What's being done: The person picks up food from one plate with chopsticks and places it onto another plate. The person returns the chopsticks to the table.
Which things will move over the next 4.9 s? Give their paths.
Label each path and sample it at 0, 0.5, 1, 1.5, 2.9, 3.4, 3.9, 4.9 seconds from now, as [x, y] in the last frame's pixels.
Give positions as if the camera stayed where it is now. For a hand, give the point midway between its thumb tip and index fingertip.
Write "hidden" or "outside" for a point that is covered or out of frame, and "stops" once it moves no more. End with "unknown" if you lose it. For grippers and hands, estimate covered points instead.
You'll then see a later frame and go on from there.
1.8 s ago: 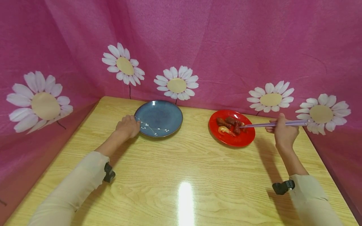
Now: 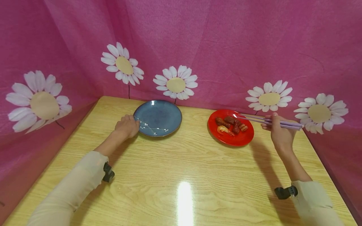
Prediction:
pair of purple chopsticks: [269, 122] [252, 126] [237, 134] [229, 142] [211, 155] [209, 156] stops
right hand: [267, 114] [246, 121] [231, 134] [222, 140] [213, 158] [212, 157] [210, 160] [209, 161]

